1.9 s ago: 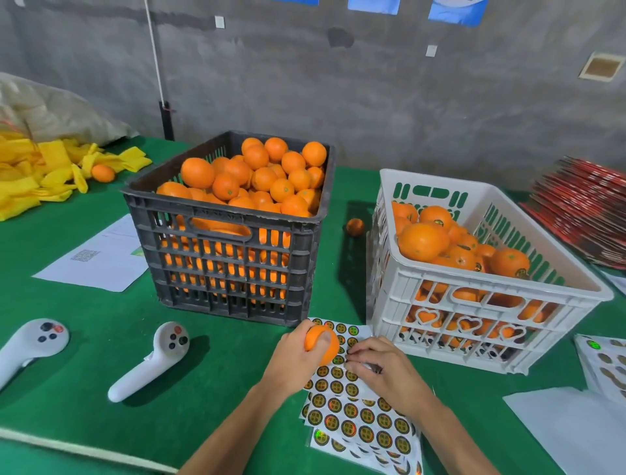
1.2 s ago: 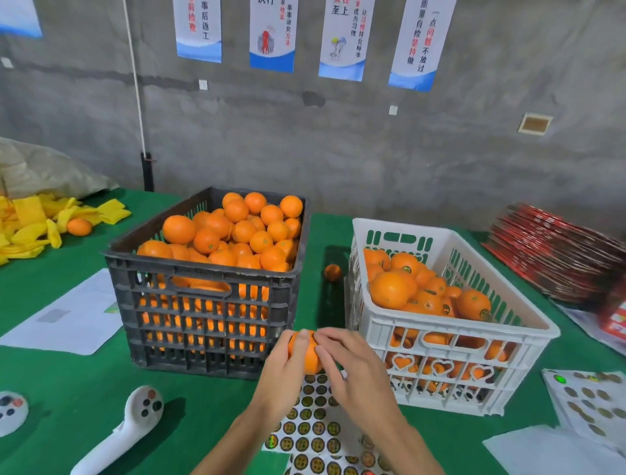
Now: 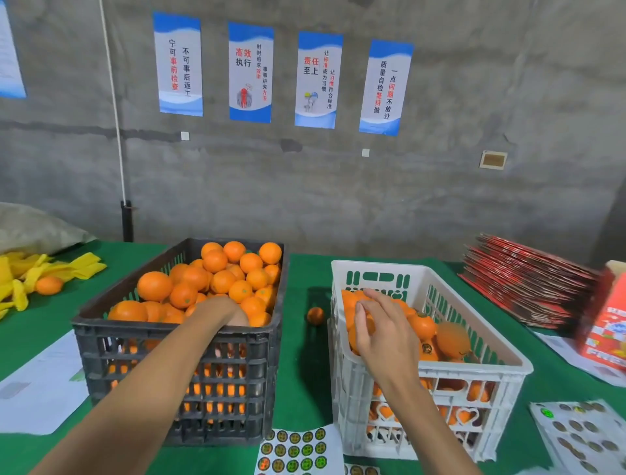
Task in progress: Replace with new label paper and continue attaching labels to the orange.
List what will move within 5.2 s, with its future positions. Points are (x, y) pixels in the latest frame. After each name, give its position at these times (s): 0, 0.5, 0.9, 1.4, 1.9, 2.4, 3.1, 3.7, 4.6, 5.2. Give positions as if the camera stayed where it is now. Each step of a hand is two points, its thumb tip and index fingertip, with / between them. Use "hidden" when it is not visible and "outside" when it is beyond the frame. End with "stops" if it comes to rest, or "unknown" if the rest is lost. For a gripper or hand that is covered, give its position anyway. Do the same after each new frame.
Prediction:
orange: hidden hidden hidden (303, 316) (300, 444) (294, 445) (296, 450) (295, 449) (384, 306) hidden
sheet of round stickers: (298, 465) (298, 465) (298, 465) (298, 465) (298, 465) outside outside outside stops
left hand: (249, 344)/(233, 322) (256, 312)/(250, 284) (272, 313)/(242, 314) (313, 323)/(301, 310) (307, 437)/(304, 442) (300, 441)/(295, 441) (303, 447)/(298, 445) (302, 444)/(299, 441) (258, 281)/(265, 284) (257, 338)/(260, 326)
right hand: (363, 309)/(361, 304) (359, 313)/(355, 309) (357, 314)/(352, 311) (303, 352)/(325, 311) outside/(308, 452) outside outside (334, 435)/(328, 442) (380, 317)/(393, 293) (382, 347)/(374, 334)

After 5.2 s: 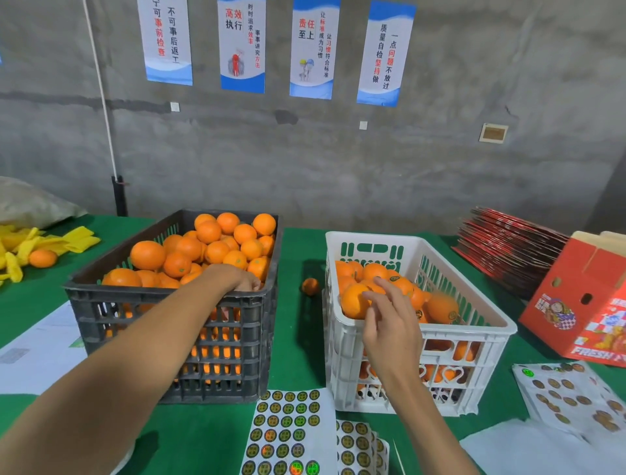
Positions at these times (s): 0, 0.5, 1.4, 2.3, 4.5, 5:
orange: hidden (261, 252) (286, 406) (288, 410) (351, 265) (351, 265)
sheet of round stickers: (291, 433) (291, 433) (300, 444) (300, 445) (292, 443) (292, 443)
left hand: (252, 304)/(255, 293) (271, 267)/(254, 234) (289, 407)/(282, 401) (290, 410)/(283, 398) unknown
right hand: (373, 310)/(365, 298) (339, 338)/(328, 328) (302, 438)/(308, 417) (313, 405)/(313, 422) (371, 299)/(369, 284) (371, 305)/(369, 290)

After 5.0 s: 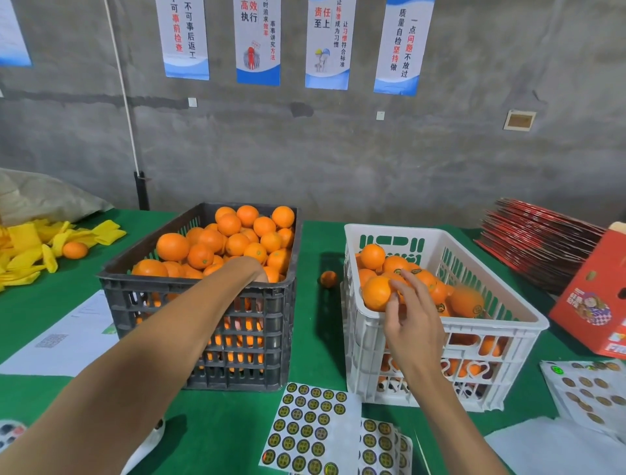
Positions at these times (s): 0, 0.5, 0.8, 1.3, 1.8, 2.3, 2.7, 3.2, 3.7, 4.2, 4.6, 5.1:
orange: hidden hidden (296, 232) (317, 377) (304, 405) (303, 401) (307, 335) (377, 256) (380, 265) stops
orange: hidden hidden hidden hidden hidden hidden hidden hidden hidden (301, 258) (303, 387) (301, 396)
sheet of round stickers: (314, 428) (314, 428) (314, 428) (314, 428) (322, 447) (319, 448) (309, 429) (309, 429) (309, 429) (309, 429) (311, 443) (307, 448)
right hand: (394, 297)/(392, 283) (383, 297)/(385, 277) (355, 297)/(360, 270) (327, 401)/(334, 363) (330, 430)/(331, 416) (327, 380)/(325, 382) (299, 357)/(315, 312) (374, 269)/(382, 239) (368, 274)/(359, 261) (349, 311)/(336, 295) (352, 400)/(340, 393) (329, 408)/(330, 411)

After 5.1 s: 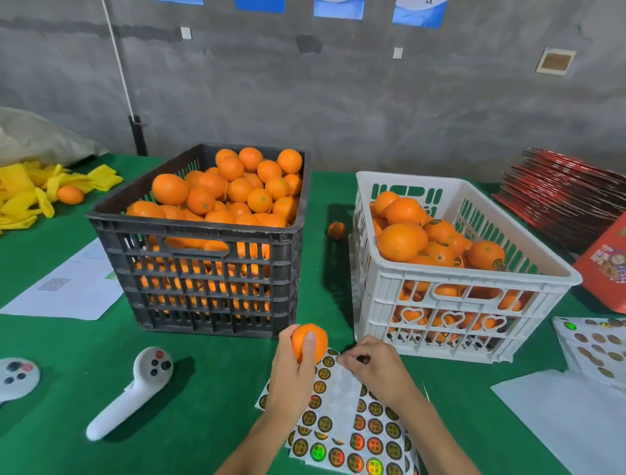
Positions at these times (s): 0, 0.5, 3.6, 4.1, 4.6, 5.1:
orange: hidden hidden hidden hidden (300, 219) (307, 339)
left hand: (308, 334)/(303, 325) (314, 328)/(303, 309) unknown
right hand: (337, 356)/(338, 358) (341, 324)/(336, 321) (342, 320)/(332, 309) (343, 331)/(331, 319) (320, 344)/(325, 330) (320, 369)/(326, 346)

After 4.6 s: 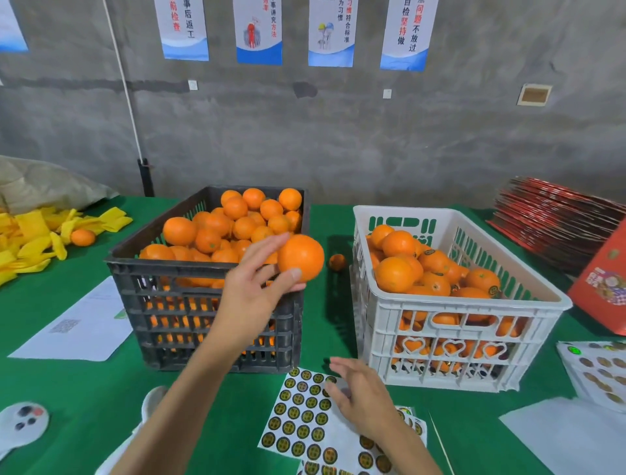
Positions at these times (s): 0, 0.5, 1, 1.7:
orange: (300, 258) (311, 372) (303, 368) (303, 368)
left hand: (298, 272)/(289, 239) (311, 376)/(303, 357) (301, 370)/(296, 359) (297, 369)/(294, 360)
right hand: (325, 377)/(329, 363) (326, 404)/(331, 379) (331, 406)/(325, 395) (327, 400)/(323, 397)

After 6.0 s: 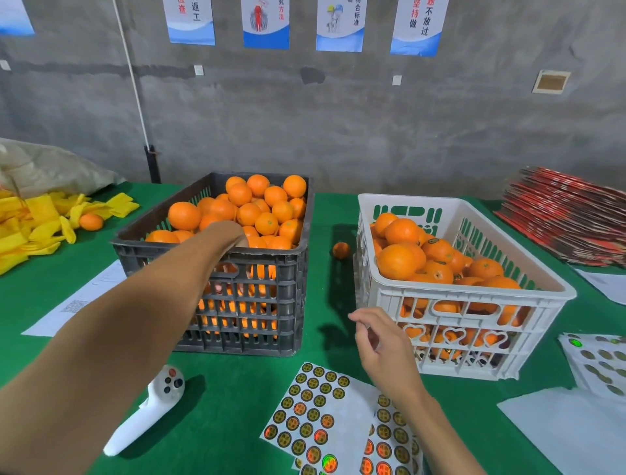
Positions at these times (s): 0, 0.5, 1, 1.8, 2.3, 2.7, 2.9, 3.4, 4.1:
orange: hidden (273, 212) (323, 292) (327, 346) (325, 344) (327, 341) (327, 334) (362, 262) hidden
sheet of round stickers: (322, 417) (322, 417) (320, 422) (332, 390) (330, 388) (327, 391) (327, 384) stops
right hand: (360, 327)/(350, 319) (354, 336)/(343, 331) (323, 398)/(324, 379) (338, 416)/(340, 385) (331, 409)/(325, 395) (347, 353)/(339, 350) (342, 334)/(338, 327) (362, 269)/(376, 244) (429, 247)/(417, 241)

